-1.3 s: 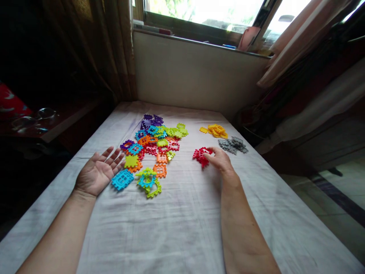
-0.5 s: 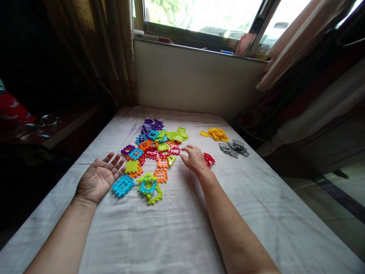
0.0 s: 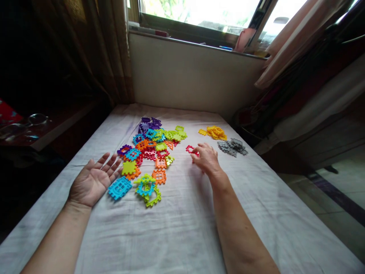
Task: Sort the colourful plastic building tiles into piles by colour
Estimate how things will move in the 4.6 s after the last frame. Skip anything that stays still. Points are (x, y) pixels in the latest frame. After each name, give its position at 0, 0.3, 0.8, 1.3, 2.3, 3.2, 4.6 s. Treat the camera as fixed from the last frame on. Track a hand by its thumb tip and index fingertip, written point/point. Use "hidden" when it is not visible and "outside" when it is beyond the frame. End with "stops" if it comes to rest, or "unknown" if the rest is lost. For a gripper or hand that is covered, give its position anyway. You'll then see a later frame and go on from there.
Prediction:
red square frame tile: (191, 150) (203, 151) hidden hidden hidden hidden hidden
small red tile: (169, 143) (169, 143) (169, 143) (174, 149) (201, 152) hidden hidden
red lattice tile: (162, 154) (162, 154) (162, 154) (162, 154) (162, 154) (172, 151) hidden
right hand: (192, 155)/(191, 154) (204, 154)/(203, 156) (180, 149)/(178, 147) (178, 152)/(180, 151) (202, 152)/(202, 151) (174, 156)/(173, 156) (141, 158)/(140, 147)

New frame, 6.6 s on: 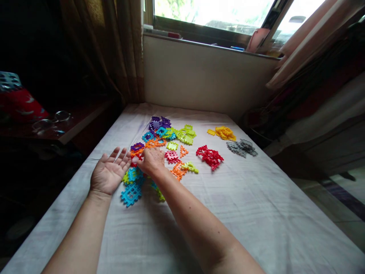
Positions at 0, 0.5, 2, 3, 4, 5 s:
red plastic tile: (137, 159) (212, 153) hidden hidden hidden hidden
red square lattice tile: (172, 157) (172, 157) (172, 157) (204, 152) hidden hidden
red triangular tile: hidden hidden hidden (175, 158) (210, 153) hidden
right hand: (138, 158)/(143, 158) (211, 151)/(208, 152) (188, 153)/(187, 153) (208, 151)/(210, 149) (211, 154)/(215, 152) (156, 162)/(159, 159)

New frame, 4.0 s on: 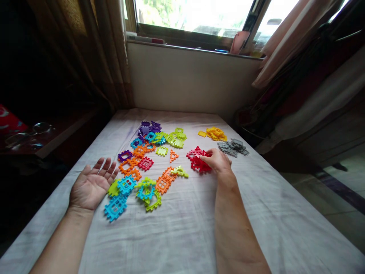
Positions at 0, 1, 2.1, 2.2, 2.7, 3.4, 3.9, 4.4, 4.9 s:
pile of red tiles: (198, 161) (198, 161) (199, 151) (200, 148) (202, 144) (205, 147) stops
heap of mixed-colour tiles: (148, 161) (148, 161) (148, 161) (148, 161) (148, 161) (149, 164) (148, 165) (148, 172) (150, 174)
right hand: (200, 156)/(204, 154) (144, 169)/(147, 165) (190, 156)/(194, 148) (192, 153)/(196, 146) (195, 146)/(200, 139) (169, 134)/(173, 132) (147, 121)/(152, 117) (139, 143)/(138, 143) (156, 139)/(157, 139)

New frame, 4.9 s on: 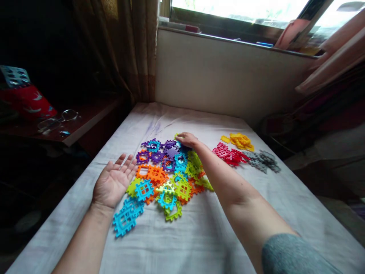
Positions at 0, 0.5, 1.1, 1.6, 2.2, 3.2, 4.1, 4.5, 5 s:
heap of mixed-colour tiles: (167, 175) (170, 180) (175, 180) (175, 179) stops
lime green triangular tile: hidden hidden hidden hidden (206, 181) (222, 202) (255, 229) stops
lime green window tile: hidden hidden hidden hidden (188, 198) (188, 198) (188, 201) (191, 202) (233, 194)
left hand: (114, 160)/(123, 156) (126, 166)/(127, 162) (162, 186)/(153, 168) (169, 210)/(165, 186) (168, 212)/(167, 194) (167, 212)/(168, 203) (170, 214)/(169, 208) stops
right hand: (175, 138)/(176, 138) (200, 178)/(202, 161) (199, 191)/(198, 176) (195, 206)/(195, 190) (201, 198)/(201, 187) (213, 195)/(210, 188) (185, 208)/(188, 187) (186, 205)/(187, 188) (227, 191)/(230, 183)

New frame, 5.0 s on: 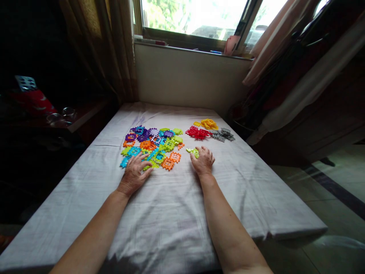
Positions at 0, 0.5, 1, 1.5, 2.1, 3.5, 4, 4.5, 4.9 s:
small lime green tile: (155, 162) (156, 162) (197, 147) (199, 150) (200, 151) hidden hidden hidden hidden
lime green square tile: hidden (160, 158) (160, 158) (160, 158) (160, 156) (202, 154) hidden hidden hidden
lime green plastic tile: hidden hidden hidden hidden hidden (162, 162) (199, 149) (202, 153) hidden
lime green arch frame tile: hidden hidden hidden hidden (150, 165) (150, 165) (150, 165) (150, 165) (158, 166)
left hand: (151, 168)/(151, 168) (152, 169)/(153, 167) (143, 165)/(143, 158) (145, 166)/(145, 158) (136, 164)/(136, 161) (153, 170)/(160, 162) (149, 170)/(148, 166) (151, 171)/(150, 170) (155, 170)/(156, 169)
right hand: (192, 153)/(194, 148) (157, 169)/(155, 168) (201, 151)/(199, 150) (204, 154)/(202, 154) (159, 166)/(158, 160) (167, 160)/(164, 154) (203, 149)/(202, 149) (210, 152)/(210, 151) (184, 154)/(181, 154)

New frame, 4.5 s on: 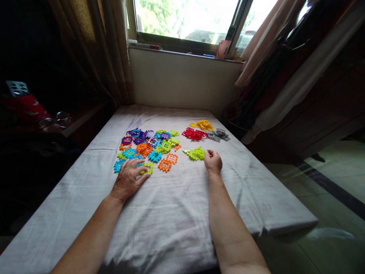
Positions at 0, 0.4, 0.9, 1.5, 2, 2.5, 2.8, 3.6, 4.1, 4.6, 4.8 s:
lime green arch frame tile: (147, 168) (154, 168) (179, 152) (201, 154) (199, 154) hidden hidden hidden hidden hidden hidden
solid lime green square tile: hidden hidden hidden (122, 156) (113, 152) (164, 161) (173, 158) (199, 154) (202, 158) hidden hidden
lime green lattice tile: hidden hidden hidden hidden hidden hidden hidden (167, 146) (166, 146) (186, 148) (199, 151)
blue window tile: (120, 166) (120, 166) (119, 164) (118, 171) (113, 173) stops
left hand: (148, 173)/(147, 172) (152, 173)/(153, 171) (142, 165)/(142, 157) (120, 162)/(118, 165) (115, 156)/(106, 152) (161, 166)/(159, 157) (167, 167)/(164, 153) (144, 171)/(150, 166) (140, 169)/(145, 169) (142, 169)/(145, 167) (142, 168)/(145, 166)
right hand: (207, 152)/(206, 151) (181, 155)/(178, 155) (184, 153)/(182, 151) (203, 152)/(202, 150) (204, 151)/(201, 149) (174, 159)/(173, 154) (178, 157)/(176, 153) (204, 152)/(202, 150) (164, 152)/(164, 144) (183, 145)/(179, 143) (200, 148)/(198, 146)

